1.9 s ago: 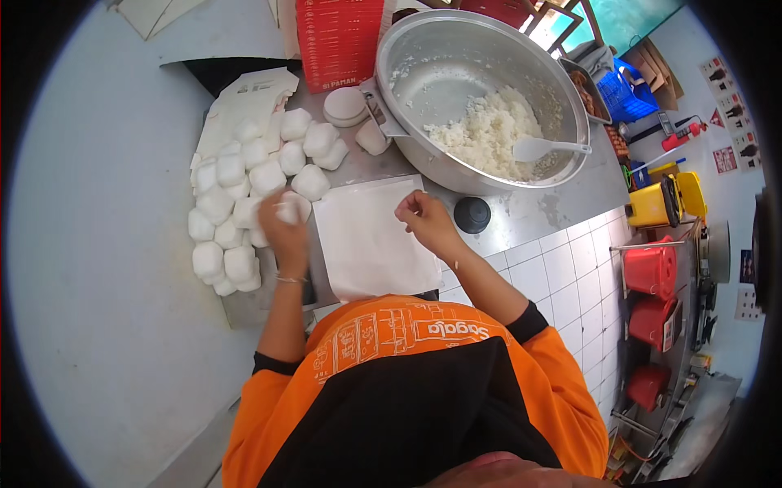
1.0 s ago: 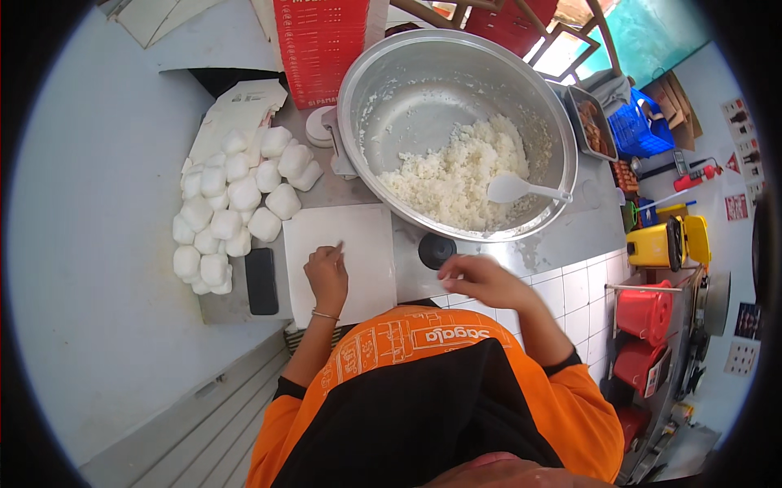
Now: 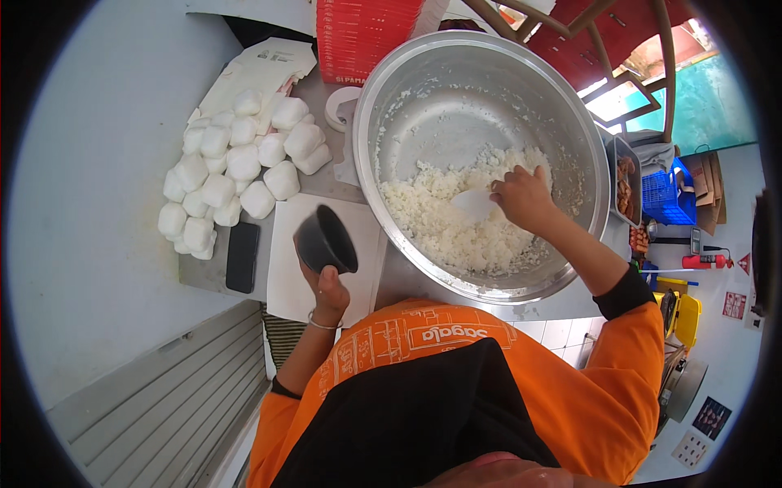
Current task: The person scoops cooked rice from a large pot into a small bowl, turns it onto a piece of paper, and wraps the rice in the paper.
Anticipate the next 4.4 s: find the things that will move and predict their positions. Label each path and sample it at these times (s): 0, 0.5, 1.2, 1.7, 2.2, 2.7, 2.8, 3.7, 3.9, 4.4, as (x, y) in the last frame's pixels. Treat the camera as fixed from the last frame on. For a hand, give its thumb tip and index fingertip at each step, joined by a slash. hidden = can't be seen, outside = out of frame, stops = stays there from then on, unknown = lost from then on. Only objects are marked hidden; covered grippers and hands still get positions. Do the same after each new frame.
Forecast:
small black bowl: (326, 240) (379, 197) (462, 204) (469, 193) (453, 192) (462, 212) (469, 208) (462, 206) (464, 205) (466, 199)
white plastic rice paddle: (480, 203) (439, 208) (507, 183) (497, 222) (490, 209) (476, 244) (490, 241) (479, 231) (474, 229) (531, 191)
portion of cooked rice: hidden hidden (488, 165) (491, 183) (465, 185) (466, 189) (466, 191) (467, 198) stops
left hand: (330, 266)/(311, 225) (385, 241)/(354, 164) (465, 172)/(444, 188) (471, 157)/(456, 178) (438, 151)/(471, 177) (475, 184)/(475, 184) (483, 188)/(473, 176) (448, 161)/(479, 206) (453, 165)/(476, 200) (438, 158)/(472, 178)
right hand: (498, 194)/(502, 193) (451, 201)/(453, 201) (532, 190)/(531, 187) (520, 248)/(525, 230) (544, 241)/(532, 221) (516, 264)/(501, 256) (524, 256)/(509, 248) (524, 266)/(510, 242) (517, 261)/(500, 241) (577, 222)/(567, 217)

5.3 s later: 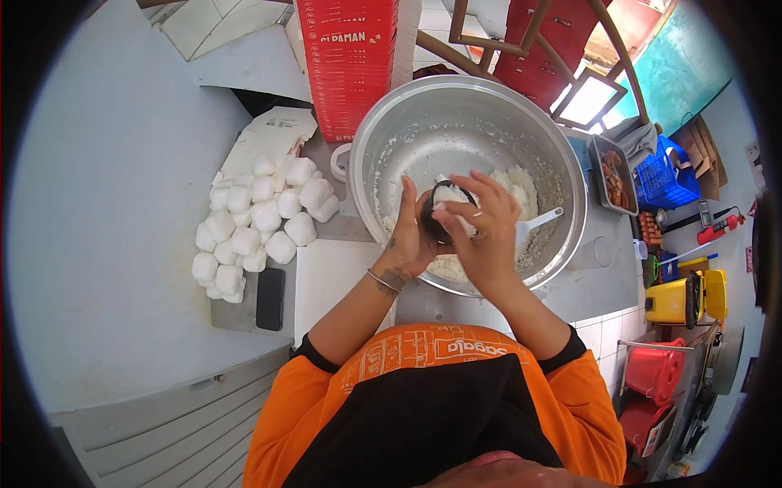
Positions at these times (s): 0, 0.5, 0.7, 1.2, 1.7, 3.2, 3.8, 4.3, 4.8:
small black bowl: (447, 212) (375, 222) (284, 238) (281, 298) (281, 301) (349, 314) (337, 322) stops
white wrapping paper sheet: (340, 283) (340, 283) (340, 283) (340, 283) (340, 283) (349, 307) (356, 306) (352, 304) (349, 304)
portion of cooked rice: (453, 207) (385, 219) (283, 239) hidden hidden (268, 321) stops
left hand: (399, 172)/(455, 185) (391, 167)/(445, 182) (311, 195)/(372, 195) (339, 311)/(324, 271) (325, 295)/(323, 266) (322, 308)/(321, 299) (320, 333)/(325, 322) (316, 333)/(320, 325) (315, 336)/(315, 333)
right hand: (443, 217)/(446, 197) (451, 264)/(452, 226) (418, 297)/(415, 263) (359, 317)/(351, 298) (349, 307)/(345, 276) (409, 308)/(419, 288) (375, 355)/(375, 342) (368, 340)/(372, 337) (363, 353)/(367, 341)

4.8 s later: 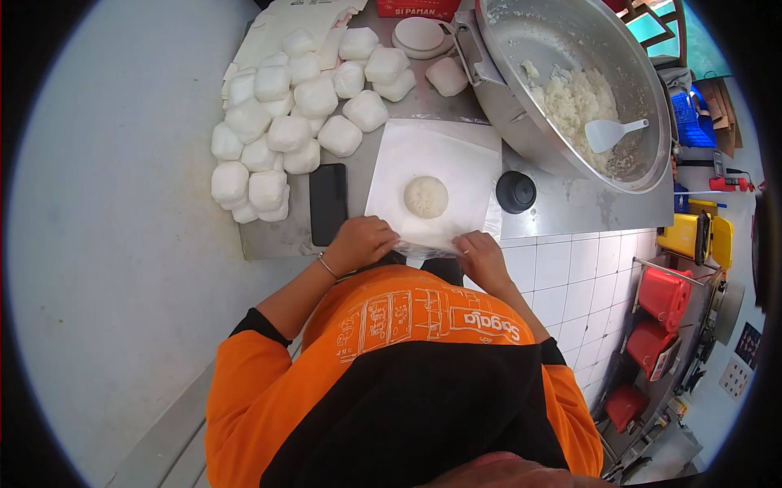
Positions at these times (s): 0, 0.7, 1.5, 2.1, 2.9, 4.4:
white wrapping paper sheet: (430, 194) (423, 199) (419, 195) (414, 190) (405, 191) (400, 185)
portion of cooked rice: (425, 196) (425, 196) (425, 196) (425, 196) (425, 196) (378, 203)
left hand: (395, 240)/(394, 235) (364, 198)/(370, 208) (395, 236)/(393, 219) (368, 191)/(365, 194) (384, 216)/(386, 207) (394, 227)/(407, 206)
right hand: (452, 255)/(456, 239) (455, 259)/(454, 248) (461, 248)/(465, 239) (455, 215)/(456, 222) (449, 192)/(455, 172) (444, 172)/(452, 159)

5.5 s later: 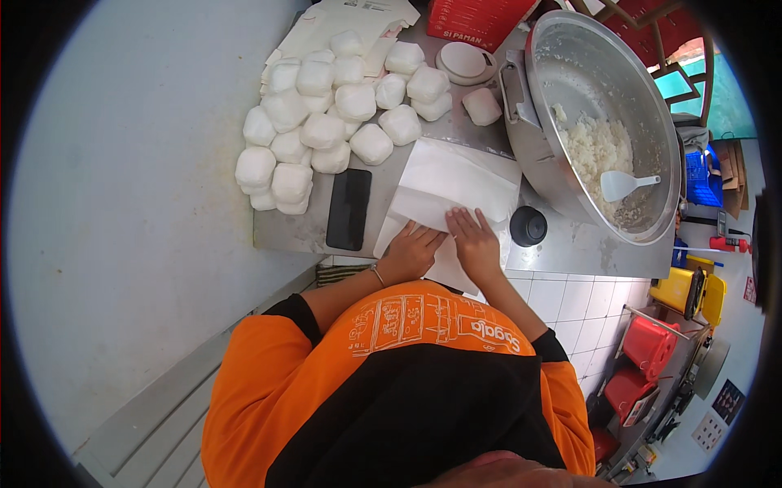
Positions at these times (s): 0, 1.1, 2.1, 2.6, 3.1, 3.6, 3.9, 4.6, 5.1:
white wrapping paper sheet: (447, 204) (447, 219) (446, 218) (442, 217) (446, 212) (465, 221) (434, 218) (446, 187) (372, 73)
left hand: (431, 251)/(446, 230) (411, 222)/(423, 211) (418, 211)/(418, 203) (415, 218)/(415, 209) (420, 205)/(417, 206) (441, 214)/(441, 208) (446, 201)/(447, 205) (445, 151)/(439, 166) (384, 74)/(361, 62)
right hand: (458, 231)/(452, 210) (470, 245)/(466, 229) (469, 236)/(469, 224) (466, 234)/(470, 224) (470, 216)/(473, 221) (487, 214)/(491, 223) (457, 214)/(469, 219) (439, 235)/(443, 237) (522, 254)/(536, 252)

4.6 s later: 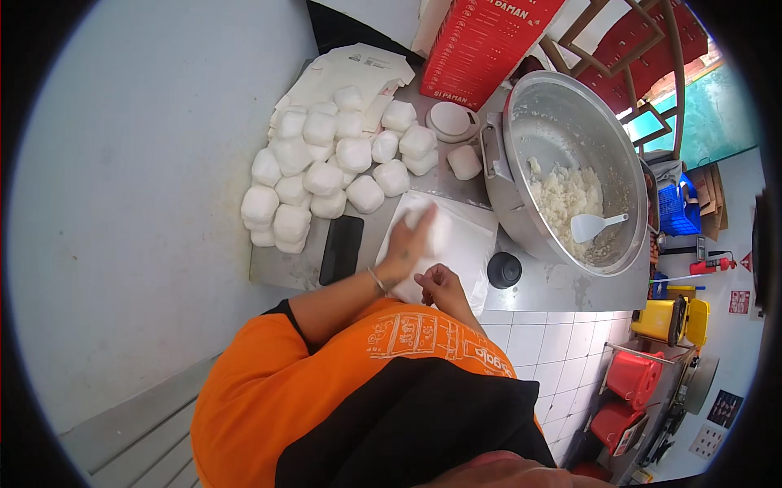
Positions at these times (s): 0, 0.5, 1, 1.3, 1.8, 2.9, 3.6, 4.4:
small black bowl: (503, 270) (503, 270) (495, 274) (477, 271) (462, 282) (456, 261) (425, 271) (426, 269)
white plastic rice paddle: (593, 226) (593, 226) (593, 226) (593, 226) (582, 227) (532, 223) (562, 158) (524, 201)
white wrapping paper sheet: (429, 231) (368, 124) stops
left hand: (429, 199)/(423, 212) (378, 126)/(359, 112) (434, 280)/(441, 248) (444, 241)/(460, 235) (432, 263)/(461, 263) (418, 255)/(447, 248) (388, 267)/(416, 258) (390, 266)/(417, 257)
right hand: (422, 275)/(425, 277) (498, 292)/(511, 290) (480, 288)/(511, 259) (476, 297)/(491, 240) (613, 223)/(609, 214) (557, 225)/(552, 216) (573, 155)/(578, 153) (553, 205)/(554, 198)

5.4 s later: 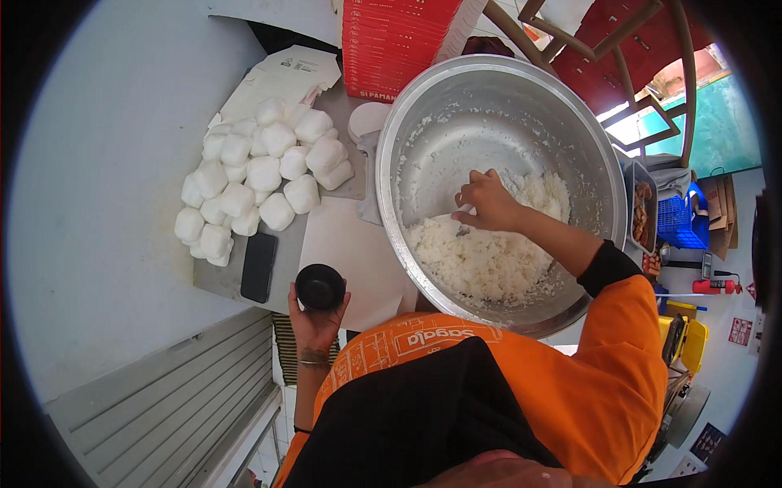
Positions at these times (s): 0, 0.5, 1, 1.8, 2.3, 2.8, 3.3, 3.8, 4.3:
small black bowl: (319, 287) (315, 282) (415, 251) (462, 199) (477, 218) (488, 224) (487, 224) (481, 239) (468, 205)
white plastic rice paddle: (446, 218) (449, 229) (512, 191) (525, 200) (495, 241) (520, 237) (521, 226) (494, 258) (532, 229)
portion of cooked rice: hidden hidden (488, 207) (485, 201) (487, 218) (503, 218) (491, 228) (492, 232) (475, 198)
left hand: (289, 282)/(323, 272) (283, 280)/(320, 263) (372, 216)/(421, 222) (455, 167)/(480, 169) (471, 188)/(490, 184) (482, 197)/(485, 184) (464, 178)/(499, 201) (473, 198)/(499, 237) (487, 233)/(451, 160)
right hand: (458, 220)/(464, 210) (461, 228)/(466, 222) (529, 189)/(538, 185) (557, 259)/(561, 246) (531, 274)/(507, 288) (552, 258)/(537, 294) (560, 258)/(543, 294) (529, 279)/(520, 296) (554, 245)/(546, 280)

